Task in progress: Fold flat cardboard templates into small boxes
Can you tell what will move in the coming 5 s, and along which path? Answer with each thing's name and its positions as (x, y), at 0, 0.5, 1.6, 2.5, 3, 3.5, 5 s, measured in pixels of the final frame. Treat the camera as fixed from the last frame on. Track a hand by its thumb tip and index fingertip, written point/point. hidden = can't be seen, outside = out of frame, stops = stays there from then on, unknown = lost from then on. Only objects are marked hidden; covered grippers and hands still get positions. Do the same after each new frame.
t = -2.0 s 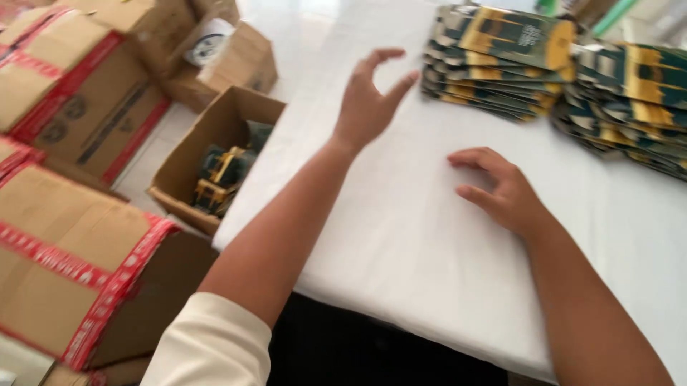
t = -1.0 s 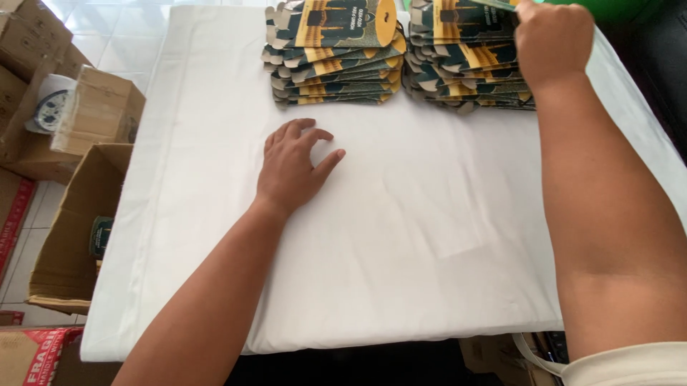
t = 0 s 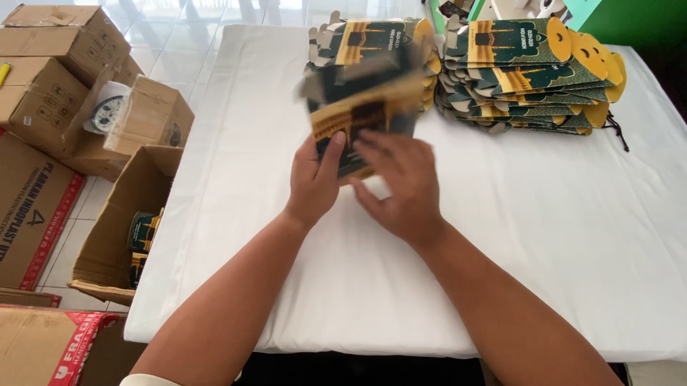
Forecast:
green and yellow cardboard box template: (363, 116) (375, 124) (385, 130) (386, 126) (401, 139) (400, 144) (407, 140)
left hand: (337, 135)/(351, 140) (352, 139)/(351, 136) (391, 184)/(347, 114) (357, 161)/(362, 143) (366, 174)/(377, 165) (363, 166)/(375, 158) (391, 194)/(393, 171)
right hand: (351, 173)/(363, 139) (395, 145)/(392, 126) (406, 161)/(462, 98) (416, 158)/(404, 139) (420, 177)/(408, 162) (432, 170)/(415, 158) (413, 193)/(407, 171)

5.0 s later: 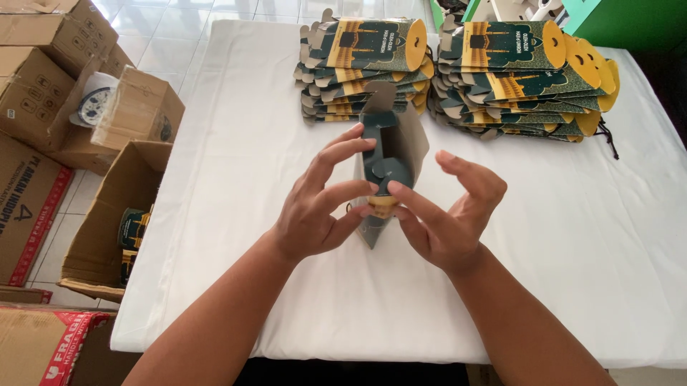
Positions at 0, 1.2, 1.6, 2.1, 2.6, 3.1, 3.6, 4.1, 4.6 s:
green and yellow cardboard box template: (386, 172) (384, 155) (400, 173) (380, 171) (373, 173) (374, 163) (373, 156) (382, 153) (395, 180)
left hand: (376, 211)/(378, 188) (341, 174)/(339, 128) (377, 213)/(383, 183) (372, 226)/(370, 200) (374, 220)/(360, 211) (374, 216)/(366, 208) (380, 215)/(355, 191) (354, 175)/(343, 151) (373, 198)/(379, 183)
right hand: (398, 208)/(393, 186) (421, 178)/(430, 156) (421, 175)/(409, 155) (394, 233)/(387, 210) (391, 215)/(399, 217) (392, 209)/(378, 211) (389, 220)/(374, 209) (435, 181)/(436, 144) (388, 199)/(392, 184)

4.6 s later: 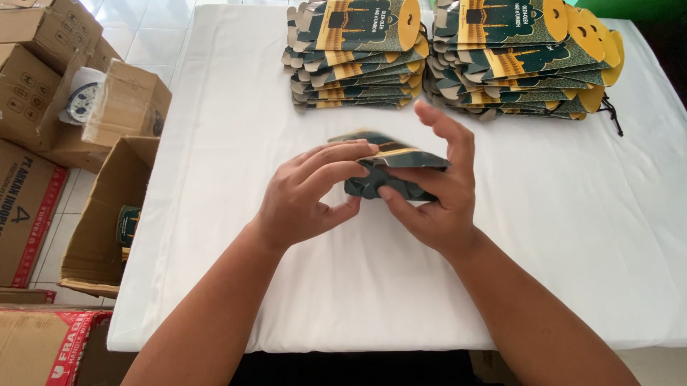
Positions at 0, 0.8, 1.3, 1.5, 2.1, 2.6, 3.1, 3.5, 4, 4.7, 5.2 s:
green and yellow cardboard box template: (386, 167) (386, 160) (386, 161) (384, 161) (382, 159) (375, 172) (367, 172) (359, 161) (363, 164) (359, 160) (374, 143)
left hand: (366, 187)/(370, 172) (373, 188)/(351, 193) (371, 191)/(352, 192) (371, 190)/(351, 191) (370, 189)/(350, 190) (373, 196)/(362, 168) (375, 199)/(369, 171) (374, 194)/(373, 173) (379, 193)/(381, 172) (368, 179)/(365, 172) (357, 165)/(351, 138)
right hand: (380, 188)/(384, 171) (385, 169)/(388, 170) (379, 176)/(392, 180) (380, 172)/(394, 181) (378, 179)/(393, 189) (406, 195)/(379, 160) (391, 185)/(379, 160) (382, 178)/(378, 171) (382, 177)/(389, 179) (373, 187)/(375, 160) (396, 165)/(406, 134)

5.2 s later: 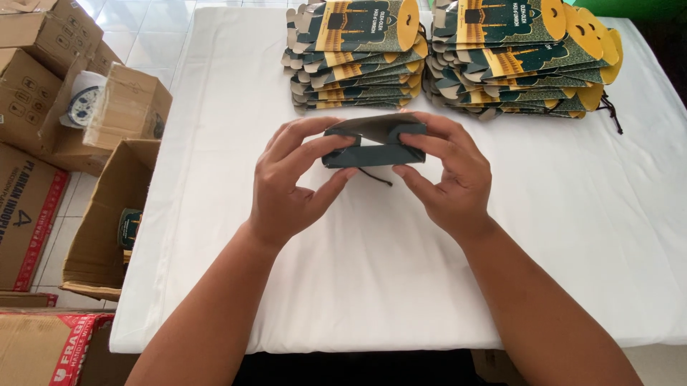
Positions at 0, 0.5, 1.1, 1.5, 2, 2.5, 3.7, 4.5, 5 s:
green and yellow cardboard box template: (374, 143) (371, 138) (373, 149) (367, 160) (385, 176) (365, 158) (377, 164) (365, 155) (373, 162)
left hand: (356, 165)/(350, 138) (350, 159)/(347, 134) (362, 196)/(336, 122) (388, 213)/(360, 150) (384, 223)/(381, 210) (379, 199)/(353, 169) (381, 200)/(361, 182) (368, 181)/(324, 114) (375, 201)/(354, 155)
right hand: (396, 165)/(405, 133) (399, 164)/(405, 142) (374, 192)/(396, 153) (395, 216)/(388, 166) (432, 169)/(423, 160) (385, 189)/(397, 138) (385, 188)/(401, 146) (397, 183)/(408, 143) (387, 197)/(399, 136)

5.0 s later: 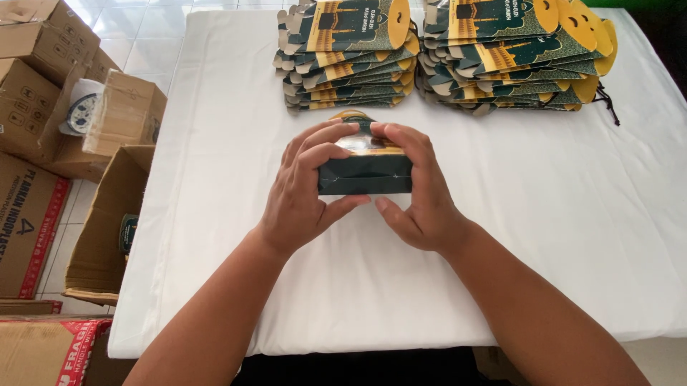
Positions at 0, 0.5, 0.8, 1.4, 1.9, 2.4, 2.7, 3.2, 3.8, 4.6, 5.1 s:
green and yellow cardboard box template: (363, 161) (364, 161) (351, 151) (378, 110) (370, 157) (360, 152) (355, 151) (383, 189) (364, 154) stops
left hand: (366, 200)/(344, 154) (368, 201)/(345, 159) (351, 168)/(333, 126) (345, 158)/(307, 121) (382, 202)/(337, 133) (374, 187)/(320, 117) (368, 180)/(318, 117) (385, 207)/(365, 142) (382, 191)/(315, 104) (341, 163)/(346, 144) (333, 155)/(330, 142)
right hand: (378, 195)/(388, 134) (378, 192)/(383, 161) (384, 182)/(410, 125) (422, 125)/(435, 105) (389, 183)/(416, 119) (405, 163)/(411, 112) (426, 128)/(419, 121) (427, 242)/(397, 171) (401, 165)/(395, 145) (388, 160)/(379, 134) (396, 149)/(398, 122)

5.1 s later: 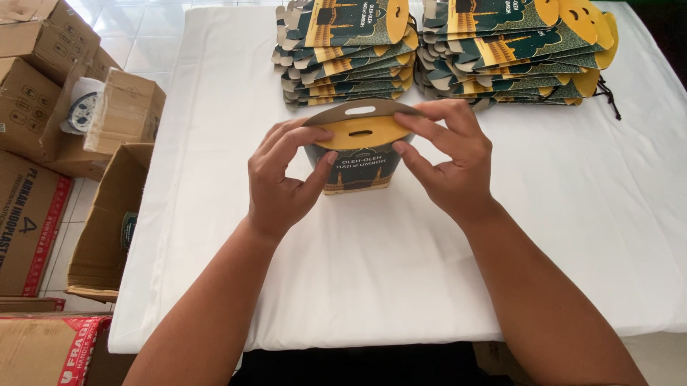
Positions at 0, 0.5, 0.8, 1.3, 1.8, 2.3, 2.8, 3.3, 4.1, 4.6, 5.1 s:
green and yellow cardboard box template: (360, 150) (359, 150) (362, 150) (360, 156) (359, 161) (367, 158) (337, 137) (59, 208) (122, 227) stops
left hand: (331, 150)/(328, 137) (330, 151)/(322, 128) (332, 153)/(319, 111) (333, 154)/(329, 148) (339, 157)/(361, 136) (337, 153)/(357, 134) (312, 167)/(296, 136) (35, 188)/(2, 212) (350, 157)/(347, 137) (340, 156)/(338, 139) (349, 146)/(339, 122)
right hand: (395, 144)/(397, 117) (397, 143)/(399, 113) (400, 145)/(409, 99) (392, 148)/(397, 136) (357, 172)/(354, 128) (384, 156)/(394, 125) (380, 168)/(418, 96) (361, 182)/(362, 115) (407, 127)/(424, 96) (502, 39)/(502, 17) unknown

